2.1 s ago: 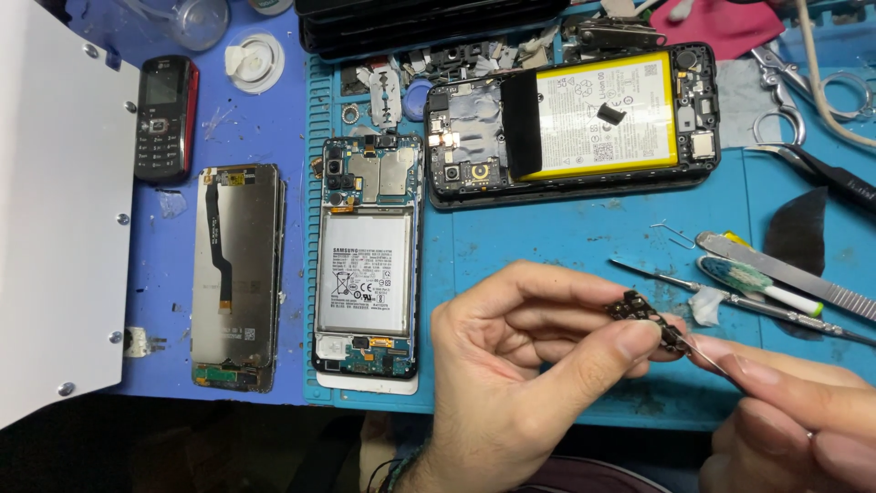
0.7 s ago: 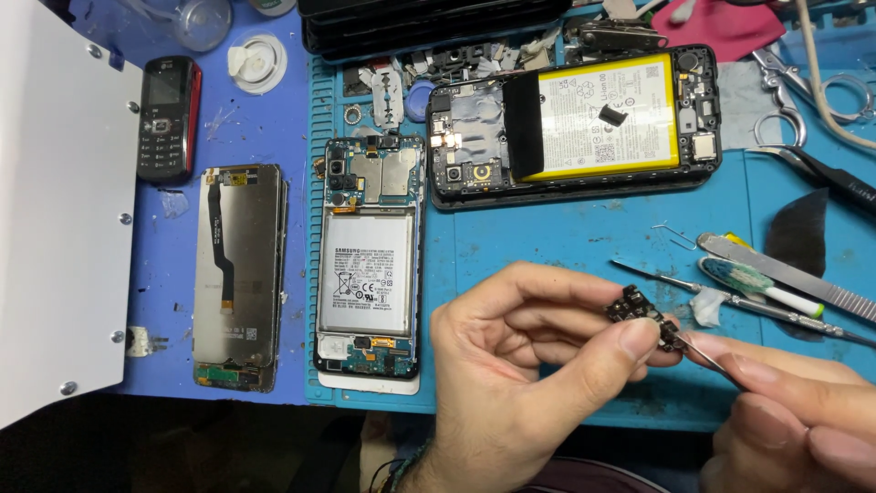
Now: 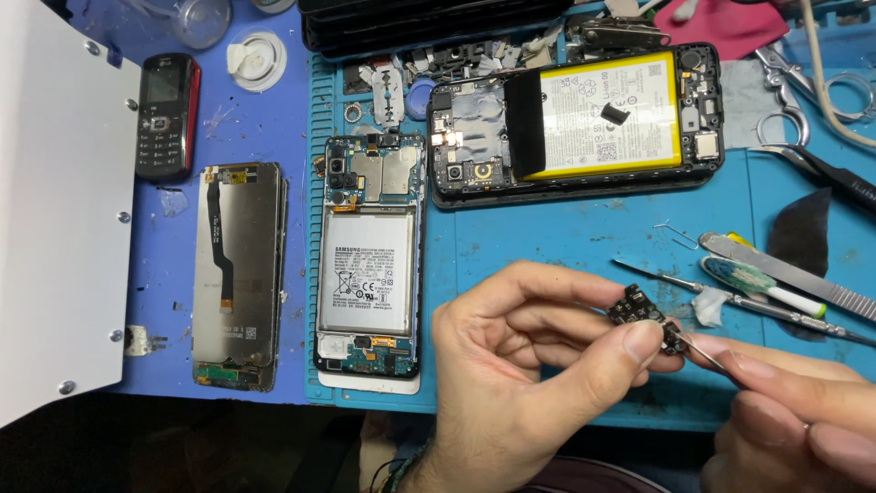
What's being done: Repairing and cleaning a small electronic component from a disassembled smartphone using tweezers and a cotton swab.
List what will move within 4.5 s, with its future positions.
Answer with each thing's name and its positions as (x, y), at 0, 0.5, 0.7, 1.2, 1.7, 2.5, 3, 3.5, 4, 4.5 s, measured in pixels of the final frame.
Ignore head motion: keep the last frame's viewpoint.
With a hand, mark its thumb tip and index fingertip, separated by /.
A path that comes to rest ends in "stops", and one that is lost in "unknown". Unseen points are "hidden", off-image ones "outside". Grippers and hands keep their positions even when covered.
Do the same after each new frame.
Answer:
left hand: (636, 352)/(616, 304) (637, 353)/(615, 304) (637, 351)/(616, 303) (634, 351)/(614, 301) (635, 350)/(614, 299) (634, 348)/(618, 298) (635, 346)/(614, 295) (632, 347)/(618, 296) (631, 339)/(616, 258) (634, 337)/(631, 264)
right hand: (804, 408)/(694, 341) (802, 403)/(694, 340) (806, 405)/(707, 346) (811, 419)/(728, 355) (805, 414)/(714, 343) (832, 425)/(728, 348) (827, 421)/(738, 351) (800, 404)/(694, 339) (838, 442)/(744, 375) (827, 445)/(734, 384)

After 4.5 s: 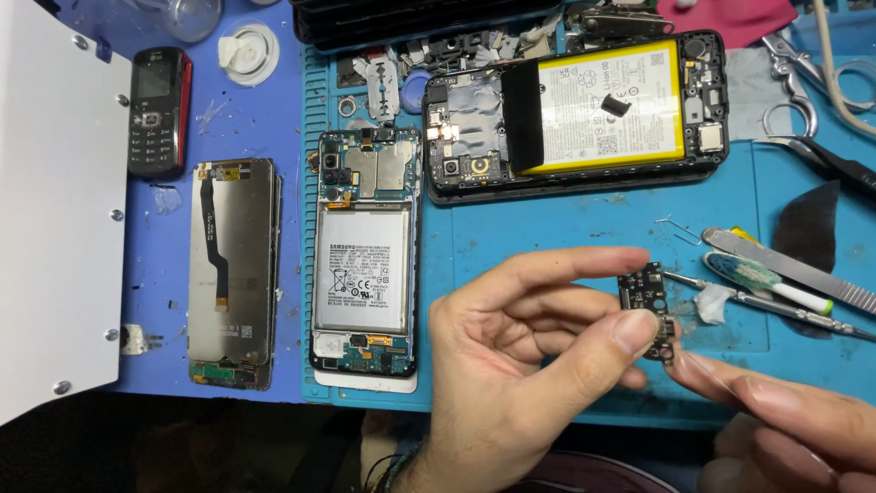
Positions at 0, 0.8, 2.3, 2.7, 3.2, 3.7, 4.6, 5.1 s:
small black circuit board: (647, 310) (648, 318) (657, 319) (661, 320) (660, 323) stops
steel scalpel: (725, 388) (747, 377) (693, 384) (698, 381) (694, 383) (694, 384) stops
left hand: (633, 338)/(631, 262) (636, 350)/(617, 285) (644, 355)/(603, 312) (643, 355)/(605, 313) stops
right hand: (835, 447)/(739, 384) (788, 384)/(713, 364) (719, 393)/(658, 360) (720, 418)/(695, 370) (726, 417)/(685, 371) (724, 395)/(655, 368) (719, 406)/(670, 374) (720, 396)/(658, 371)

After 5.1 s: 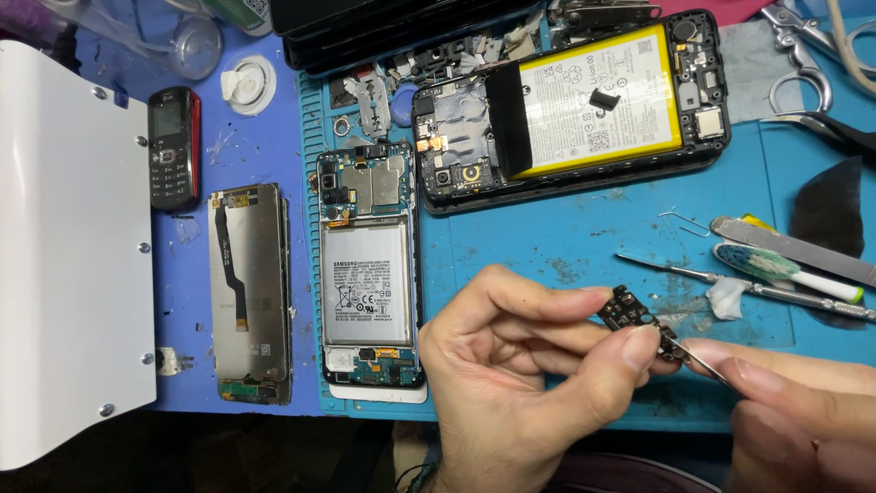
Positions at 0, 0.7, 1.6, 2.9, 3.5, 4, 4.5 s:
right hand: (753, 386)/(686, 362) (756, 380)/(679, 355) (758, 379)/(678, 358) (758, 381)/(686, 362) (762, 383)/(688, 361) (762, 381)/(695, 363) (797, 428)/(731, 378)

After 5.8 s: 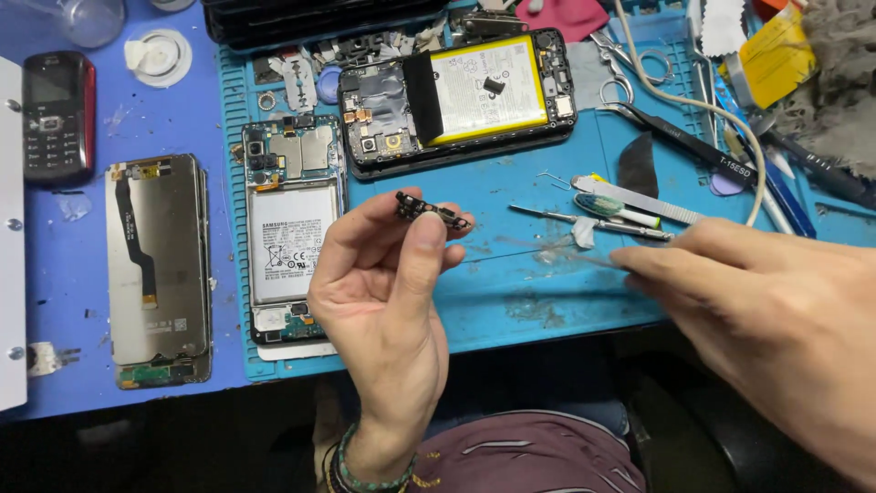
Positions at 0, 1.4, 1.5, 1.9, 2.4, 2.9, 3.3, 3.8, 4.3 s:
small black circuit board: (434, 214) (497, 220) (497, 217) (497, 220) (489, 217) (446, 200) (461, 203) (485, 225) (487, 213)
steel scalpel: (602, 263) (557, 285) stops
small white cotton wad: (584, 231) (539, 214) (533, 214) (526, 220) (529, 221) (480, 203) (490, 208) (514, 228) (521, 219)
silver tweezers: (649, 204) (649, 204) (649, 204) (649, 204) (649, 204) (649, 204) (673, 198) (843, 171) (735, 179)
left hand: (433, 234)/(405, 200) (496, 246)/(478, 203) (497, 246)/(481, 203) (496, 250)/(478, 205) (488, 244)/(468, 203) (443, 227)/(421, 189) (458, 225)/(433, 189) (486, 243)/(468, 215) (484, 233)/(466, 198)
right hand: (664, 287)/(625, 256) (557, 224)/(572, 169) (550, 233)/(591, 166) (547, 233)/(549, 204) (592, 269)/(585, 230) (680, 232)/(684, 200) (726, 228)/(723, 196) (774, 209)/(770, 184) (666, 184)/(698, 152)

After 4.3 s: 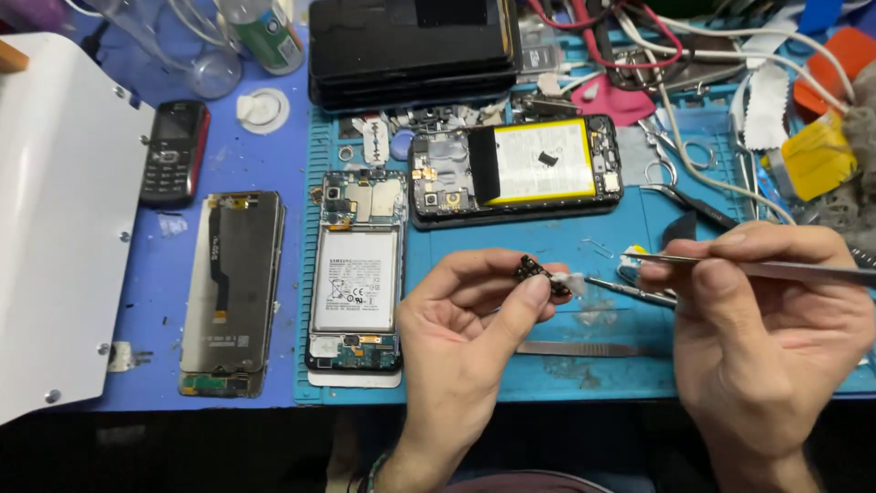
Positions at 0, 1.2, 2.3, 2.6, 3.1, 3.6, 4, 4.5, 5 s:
small black circuit board: (542, 277) (555, 267) (564, 273) (566, 272) (571, 273) (567, 271) stops
small white cotton wad: (569, 283) (585, 279) (589, 290) stops
silver tweezers: (773, 270) (708, 295) (716, 300) stops
left hand: (539, 294)/(524, 261) (558, 294)/(542, 257) (561, 295)/(553, 263) stops
right hand: (708, 268)/(738, 243) (657, 286)/(708, 267) (647, 288)/(706, 268) (652, 285)/(705, 267) (653, 287)/(710, 269) (645, 288)/(702, 269) (649, 287)/(705, 271) (687, 293)/(727, 267) (675, 291)/(723, 268)

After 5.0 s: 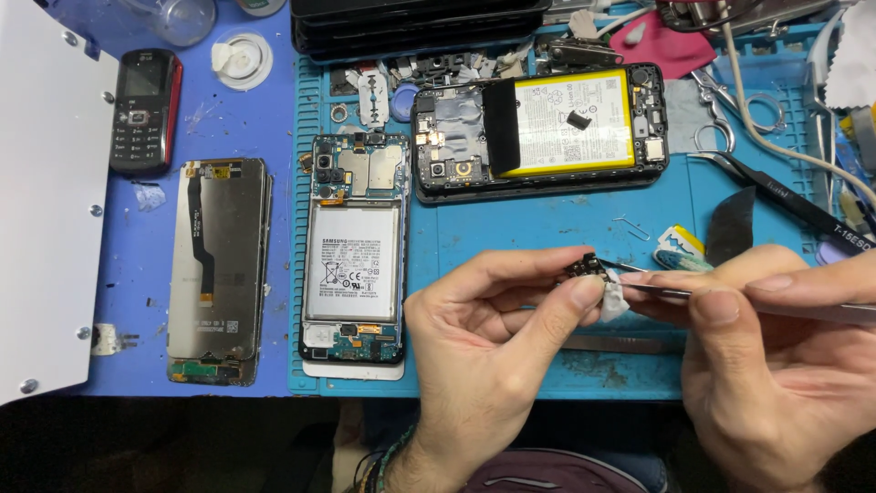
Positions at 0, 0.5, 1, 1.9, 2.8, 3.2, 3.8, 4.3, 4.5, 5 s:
silver tweezers: (769, 310) (766, 313) (764, 318) (809, 314) (815, 307) (805, 310) (788, 299) (780, 299) (776, 298) (781, 307)
left hand: (588, 300)/(579, 259) (587, 301)/(579, 260) (591, 306)/(582, 269) (597, 299)/(591, 269) (602, 304)/(595, 272) (598, 303)/(592, 269) (590, 299)/(581, 260) (591, 294)/(583, 255) (592, 295)/(584, 256) (596, 299)/(588, 264)
right hand: (715, 296)/(778, 273) (696, 293)/(767, 273) (688, 302)/(761, 285) (679, 300)/(757, 281) (690, 291)/(768, 280) (684, 296)/(766, 286) (716, 284)/(788, 270) (698, 283)/(782, 270) (694, 282)/(761, 274) (687, 289)/(778, 277)

